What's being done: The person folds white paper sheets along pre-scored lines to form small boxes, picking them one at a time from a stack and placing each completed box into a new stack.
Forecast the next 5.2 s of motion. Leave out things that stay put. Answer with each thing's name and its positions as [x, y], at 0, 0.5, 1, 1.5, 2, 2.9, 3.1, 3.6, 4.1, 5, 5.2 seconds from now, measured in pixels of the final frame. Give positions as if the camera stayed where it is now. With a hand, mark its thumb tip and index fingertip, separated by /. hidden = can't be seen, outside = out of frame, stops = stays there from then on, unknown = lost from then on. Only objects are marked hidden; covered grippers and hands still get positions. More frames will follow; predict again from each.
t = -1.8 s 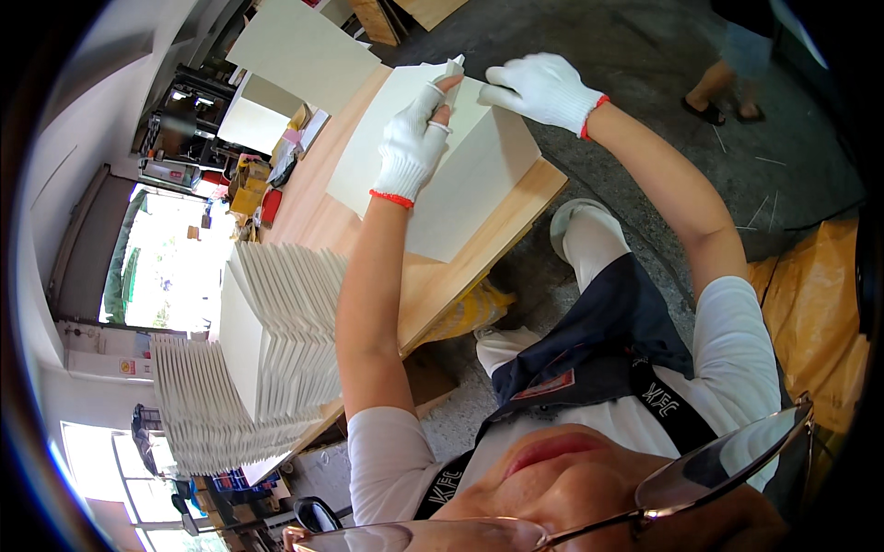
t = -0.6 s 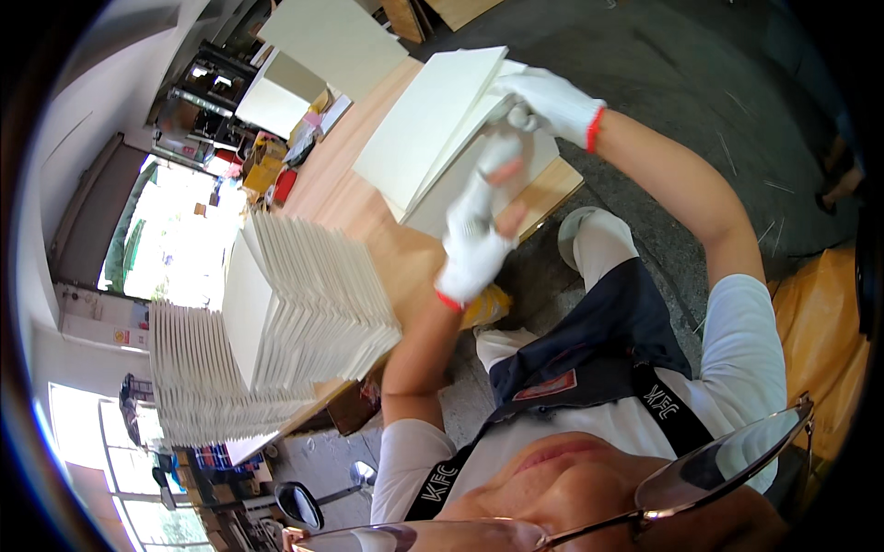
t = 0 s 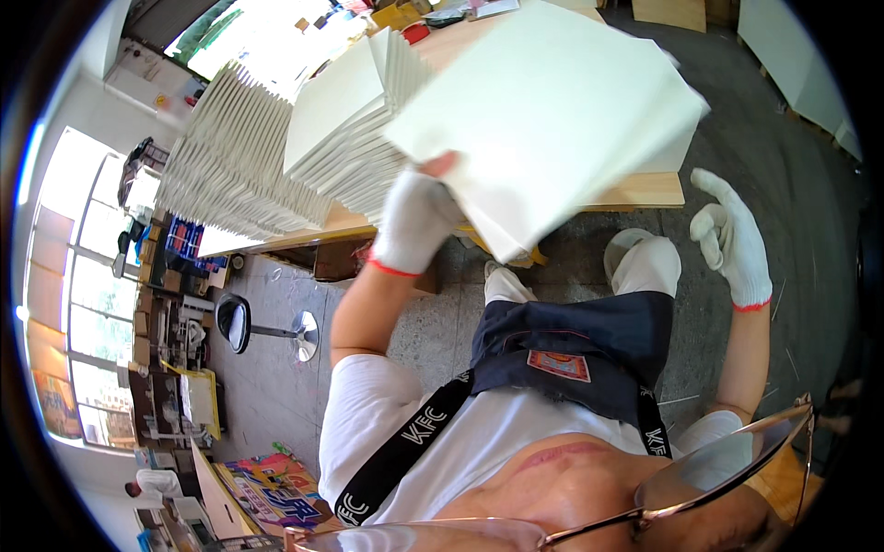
bundle of white paper sheets: [541, 121] [316, 82] [333, 92] stops
left hand: [446, 150]/[459, 132] [296, 116]/[302, 109] [326, 180]/[336, 150] [632, 76]/[636, 71] [639, 84]/[650, 79] [651, 100]/[656, 82] [650, 101]/[654, 80] [646, 88]/[657, 71] [651, 96]/[659, 81] [648, 93]/[664, 74] [649, 91]/[666, 74]
right hand: [727, 184]/[692, 177] [712, 195]/[682, 192] [705, 206]/[682, 207] [679, 87]/[697, 110] [676, 59]/[684, 86] [682, 63]/[678, 71] [682, 62]/[678, 72] [683, 63]/[679, 76] [682, 64]/[678, 71] [687, 75]/[693, 93] [678, 97]/[691, 116]

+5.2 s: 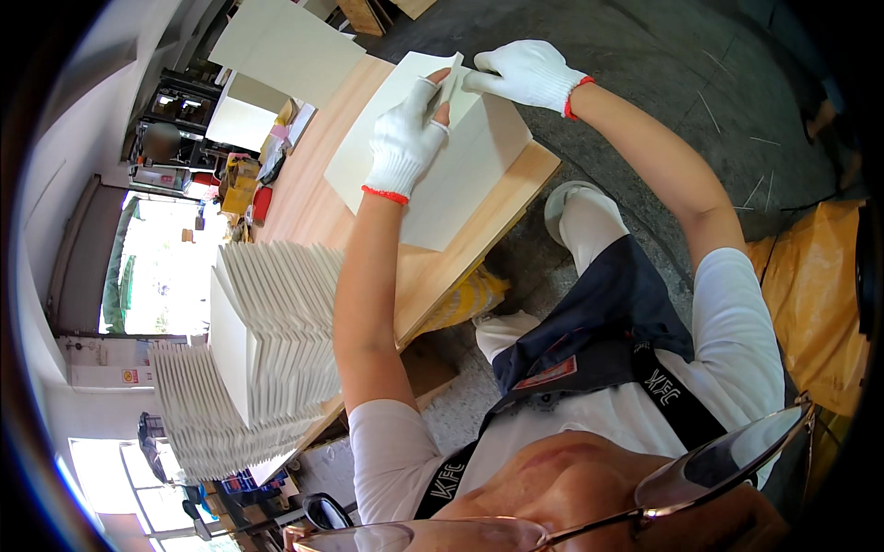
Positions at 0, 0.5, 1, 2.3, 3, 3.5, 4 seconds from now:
left hand: [443, 106]/[443, 74] [450, 97]/[441, 76] [451, 98]/[442, 73] [460, 107]/[450, 86] [450, 104]/[457, 79] [460, 109]/[456, 86] [461, 108]/[460, 81]
right hand: [472, 80]/[501, 80] [448, 59]/[463, 67] [456, 56]/[458, 61] [457, 57]/[467, 65] [474, 53]/[478, 60] [472, 66]/[484, 72] [478, 60]/[491, 64]

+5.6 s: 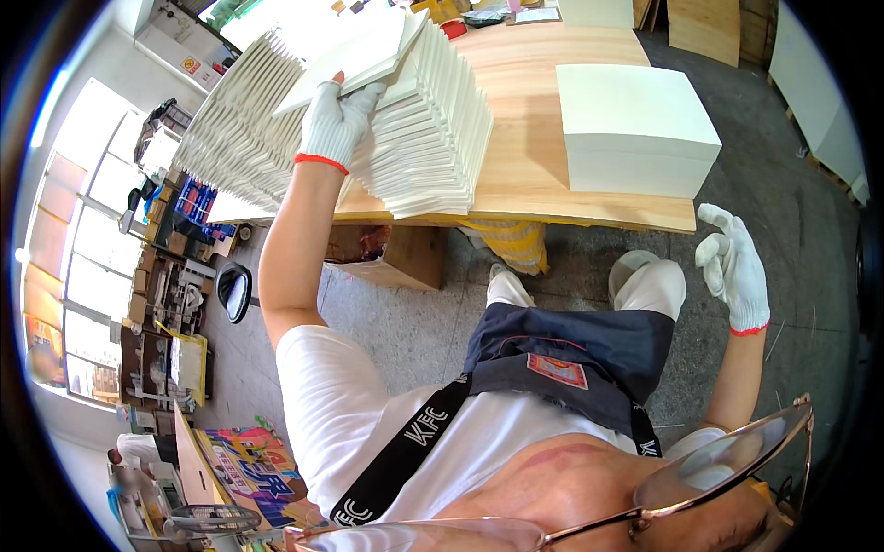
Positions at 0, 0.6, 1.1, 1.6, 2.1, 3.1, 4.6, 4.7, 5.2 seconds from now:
bundle of white paper sheets: [345, 61] [364, 68] stops
left hand: [338, 78]/[341, 74] [308, 95]/[345, 92] [534, 147]/[551, 139] [656, 110]/[667, 105] [671, 130]/[680, 101] [674, 117]/[685, 103] [670, 133]/[681, 119] [673, 134]/[690, 119] [678, 127]/[690, 111]
right hand: [733, 216]/[700, 211] [731, 219]/[701, 216] [735, 150]/[722, 151] [694, 103]/[709, 119] [710, 99]/[704, 107] [709, 98]/[705, 111] [714, 122]/[714, 131] [722, 127]/[724, 139] [701, 128]/[714, 138]

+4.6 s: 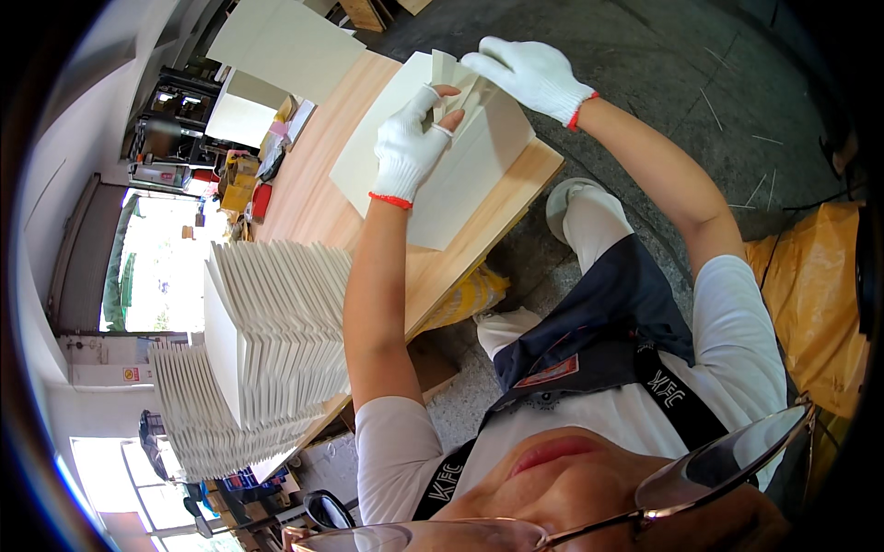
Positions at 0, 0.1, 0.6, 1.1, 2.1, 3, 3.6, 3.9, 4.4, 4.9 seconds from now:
bundle of white paper sheets: [396, 127] [394, 126] [390, 127] [390, 125] [390, 125] [394, 125] [392, 122] [391, 128] [432, 162] [226, 317]
left hand: [456, 118]/[451, 93] [458, 116]/[456, 86] [457, 103]/[452, 75] [460, 110]/[448, 79] [464, 109]/[452, 81] [450, 103]/[458, 80] [466, 113]/[460, 87] [460, 107]/[450, 73] [416, 255]/[444, 225] [238, 380]/[238, 354]
right hand: [476, 60]/[487, 63] [486, 54]/[503, 57] [473, 79]/[494, 67] [462, 57]/[464, 62] [462, 57]/[468, 61] [482, 79]/[495, 70] [475, 63]/[486, 70] [467, 47]/[462, 75] [522, 86]/[512, 99] [550, 138]/[527, 170]

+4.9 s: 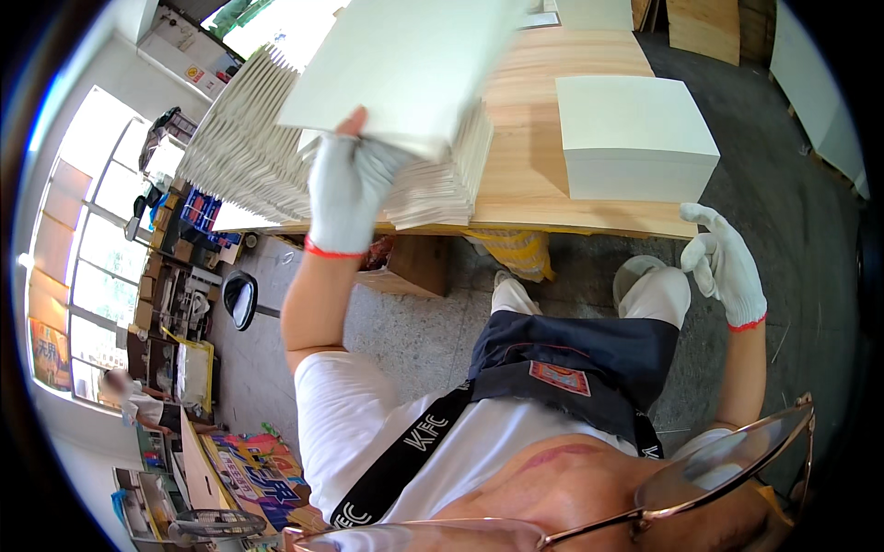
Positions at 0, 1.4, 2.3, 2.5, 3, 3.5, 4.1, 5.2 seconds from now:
bundle of white paper sheets: [403, 66] [369, 73] stops
left hand: [360, 112]/[377, 98] [658, 124]/[665, 117] [675, 126]/[685, 107] [671, 136]/[682, 119] [673, 126]/[686, 111] [672, 144]/[678, 124] [673, 136]/[690, 124] [678, 135]/[691, 118]
right hand: [718, 211]/[685, 213] [688, 134]/[714, 143] [706, 115]/[699, 119] [705, 115]/[699, 117] [705, 116]/[699, 118] [706, 116]/[700, 115] [720, 119]/[709, 121] [695, 146]/[710, 157]

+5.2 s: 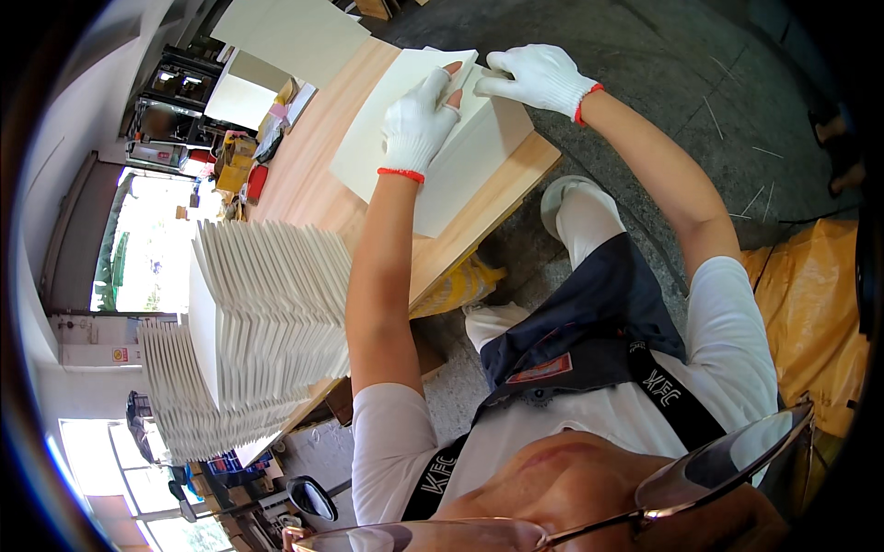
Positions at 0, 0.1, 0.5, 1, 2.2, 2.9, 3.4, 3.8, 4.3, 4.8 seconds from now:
bundle of white paper sheets: [395, 121] [396, 120] [394, 120] [392, 117] [395, 117] [397, 116] [392, 119] [416, 135] [337, 232] [184, 320]
left hand: [461, 95]/[458, 67] [461, 94]/[455, 70] [463, 99]/[455, 76] [464, 100]/[453, 72] [471, 108]/[462, 75] [467, 105]/[468, 82] [467, 110]/[464, 73] [483, 202]/[481, 172] [304, 323]/[306, 290] [190, 336]/[189, 326]
right hand: [484, 86]/[507, 76] [476, 80]/[497, 68] [466, 55]/[480, 64] [470, 57]/[476, 56] [469, 55]/[480, 65] [481, 62]/[494, 72] [490, 46]/[496, 64] [485, 80]/[476, 83] [582, 119]/[548, 147] [568, 146]/[541, 170]

